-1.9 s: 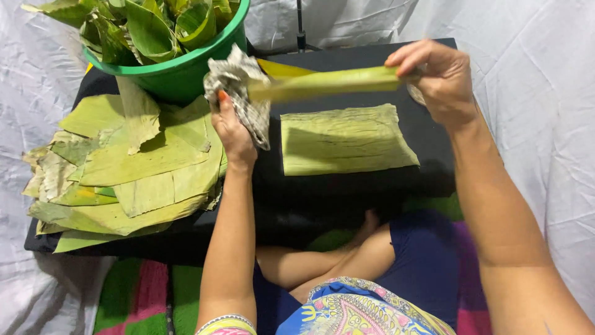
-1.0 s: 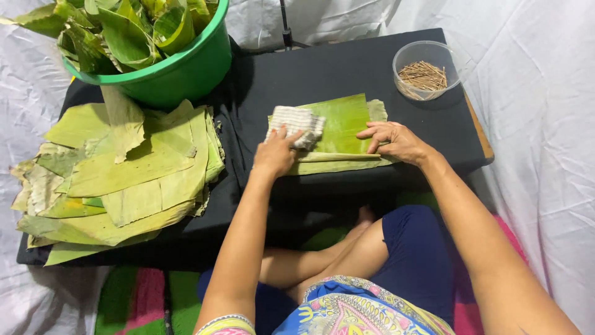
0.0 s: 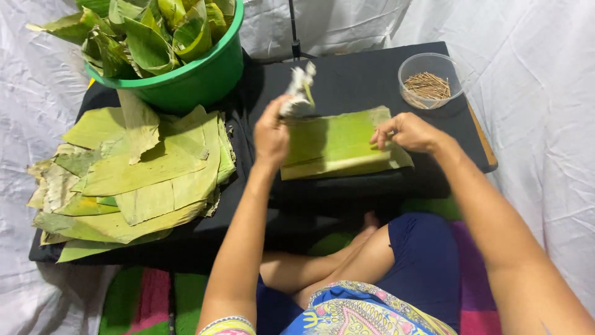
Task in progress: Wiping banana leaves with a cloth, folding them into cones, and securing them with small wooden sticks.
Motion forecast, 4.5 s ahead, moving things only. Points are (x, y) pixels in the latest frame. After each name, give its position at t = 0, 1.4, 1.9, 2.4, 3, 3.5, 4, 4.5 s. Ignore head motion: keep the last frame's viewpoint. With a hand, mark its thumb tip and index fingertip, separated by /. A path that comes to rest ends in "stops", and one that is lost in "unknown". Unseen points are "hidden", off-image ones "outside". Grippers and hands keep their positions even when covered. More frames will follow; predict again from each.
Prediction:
checked white cloth: (298, 91) (469, 133) (467, 144) (474, 142) (370, 106) (350, 103) (350, 142) (331, 134)
larger ragged-edged banana leaf: (358, 166) (358, 166) (358, 166) (374, 114) (344, 145) (336, 133) stops
smaller glossy banana leaf: (332, 140) (340, 147) (335, 145) (328, 139) (315, 126) (354, 136) stops
left hand: (280, 120)/(294, 97) (298, 152)/(300, 135) (329, 180)/(327, 169) (326, 131)/(337, 119) (327, 180)/(321, 157) (320, 172)/(319, 160) (332, 125)/(334, 128) (308, 150)/(305, 129)
right hand: (395, 140)/(380, 150) (423, 132)/(407, 133) (423, 148)/(417, 127) (440, 148)/(423, 131) (392, 122)/(371, 101) (355, 115)/(343, 113) (327, 162)/(328, 165) (332, 148)/(322, 141)

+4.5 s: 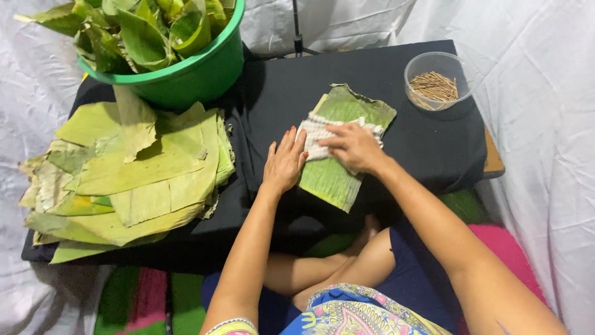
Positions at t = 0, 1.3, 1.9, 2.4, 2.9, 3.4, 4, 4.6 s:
checked white cloth: (330, 137) (305, 163) (304, 130) (414, 107) (442, 119) (431, 156) stops
larger ragged-edged banana leaf: (338, 163) (338, 163) (362, 152) (366, 108) (366, 82) (321, 148) (300, 129) (322, 136)
smaller glossy banana leaf: (360, 154) (360, 154) (360, 154) (360, 154) (360, 154) (360, 154) (334, 162) (392, 106)
left hand: (306, 152)/(303, 130) (332, 171)/(324, 148) (292, 132)/(280, 105) (369, 175)/(328, 130) (311, 124)/(302, 96) (279, 191)/(299, 184) (251, 152)/(258, 139) (272, 156)/(278, 152)
right hand: (330, 150)/(321, 143) (347, 138)/(343, 123) (327, 113)/(321, 111) (424, 95)/(418, 87) (442, 108)/(445, 88) (393, 107)/(393, 99) (359, 117)/(363, 106) (422, 64)/(424, 60)

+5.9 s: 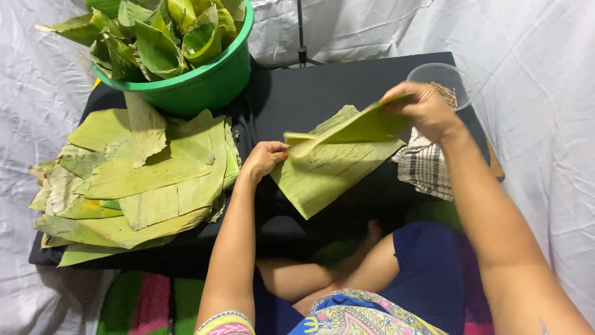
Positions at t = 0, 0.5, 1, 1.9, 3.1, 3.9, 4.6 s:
larger ragged-edged banana leaf: (335, 167) (303, 196) (300, 198) (276, 170) (298, 193) (319, 169) (328, 161)
smaller glossy banana leaf: (351, 128) (346, 154) (339, 143) (356, 140) (349, 144) (363, 154) (367, 159)
left hand: (287, 156)/(292, 150) (285, 161)/(290, 158) (293, 150)/(290, 149) (329, 166)/(337, 144) (306, 146)/(298, 137) (310, 142)/(315, 142) (319, 143)/(320, 145)
right hand: (385, 111)/(382, 97) (357, 130)/(356, 116) (355, 121)/(352, 97) (354, 164)/(352, 168) (360, 170)/(340, 150) (367, 125)/(356, 124) (358, 139)/(356, 136)

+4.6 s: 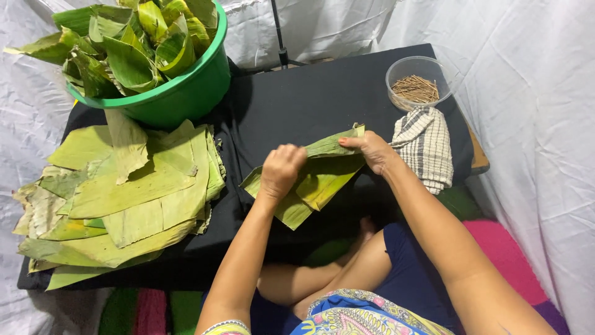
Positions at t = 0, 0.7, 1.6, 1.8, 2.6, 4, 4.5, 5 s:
larger ragged-edged banana leaf: (311, 167) (306, 166) (314, 146) (316, 143) (318, 170) (341, 169) (316, 139) (323, 147)
smaller glossy banana leaf: (327, 179) (322, 177) (317, 167) (315, 162) (349, 182) (366, 172) (340, 127) (335, 126)
left hand: (301, 151)/(302, 153) (281, 151)/(295, 135) (276, 145)/(276, 136) (274, 143)/(273, 133) (272, 152)/(283, 143) (326, 204)/(326, 159) (333, 185)/(319, 159) (330, 196)/(317, 188)
right hand: (341, 143)/(339, 140) (334, 147)/(332, 140) (347, 142)/(360, 121) (345, 133)/(343, 125) (328, 150)/(319, 157) (374, 138)/(346, 142) (365, 108)/(363, 79) (340, 138)/(342, 135)

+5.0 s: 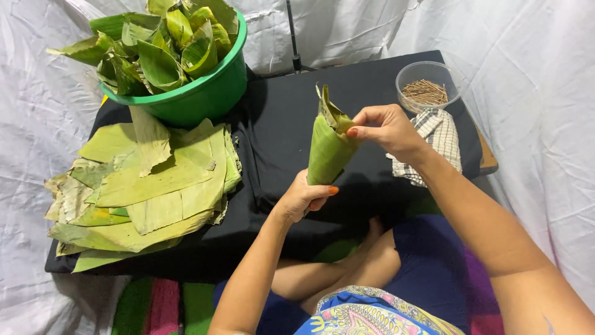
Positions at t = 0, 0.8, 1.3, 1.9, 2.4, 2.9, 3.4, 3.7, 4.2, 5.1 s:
larger ragged-edged banana leaf: (330, 144) (344, 127) (336, 155) (317, 161) (317, 155) (304, 137) (319, 115) (334, 102) (350, 84) (350, 100)
smaller glossy banana leaf: (342, 124) (352, 100) (321, 127) (293, 147) (290, 144) (269, 121) (310, 97) (329, 80) (350, 58) (349, 75)
left hand: (336, 191)/(324, 184) (318, 171)/(320, 148) (335, 169)/(315, 129) (326, 154)/(321, 157) (337, 166)/(327, 152) (314, 148)/(281, 105) (361, 160)/(298, 131) (352, 131)/(356, 139) (348, 100)/(339, 93) (345, 113)/(339, 108)
right hand: (347, 135)/(348, 132) (322, 142)/(336, 119) (332, 156)/(328, 141) (330, 193)/(329, 152) (333, 186)/(328, 148) (344, 157)/(345, 143) (350, 162)/(350, 156) (348, 163)/(354, 159) (391, 120)/(391, 115) (412, 92)/(407, 84)

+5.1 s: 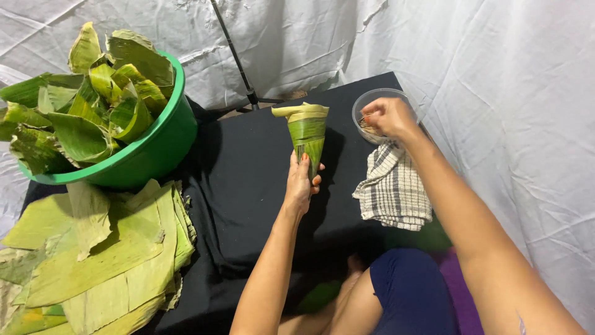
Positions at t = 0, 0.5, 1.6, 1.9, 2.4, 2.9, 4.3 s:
larger ragged-edged banana leaf: (308, 137) (293, 141) (302, 148) (304, 148) (301, 154) (289, 156) (276, 177)
smaller glossy banana leaf: (303, 112) (288, 115) (295, 125) (296, 127) (297, 132) (282, 130) (297, 154)
small wooden stick: hidden (305, 174) (304, 186) (304, 186) (301, 189) (298, 188) hidden
left hand: (303, 153)/(298, 145) (287, 162)/(281, 149) (292, 177)/(293, 161) (294, 180)/(300, 167) (286, 184)/(289, 168) (277, 184)/(285, 170) (236, 213)/(233, 189)
right hand: (371, 121)/(364, 112) (311, 173)/(308, 171) (304, 185)/(302, 182) (303, 185)/(303, 182) (302, 188)/(301, 187) (300, 184)/(309, 172) (337, 159)/(321, 152)

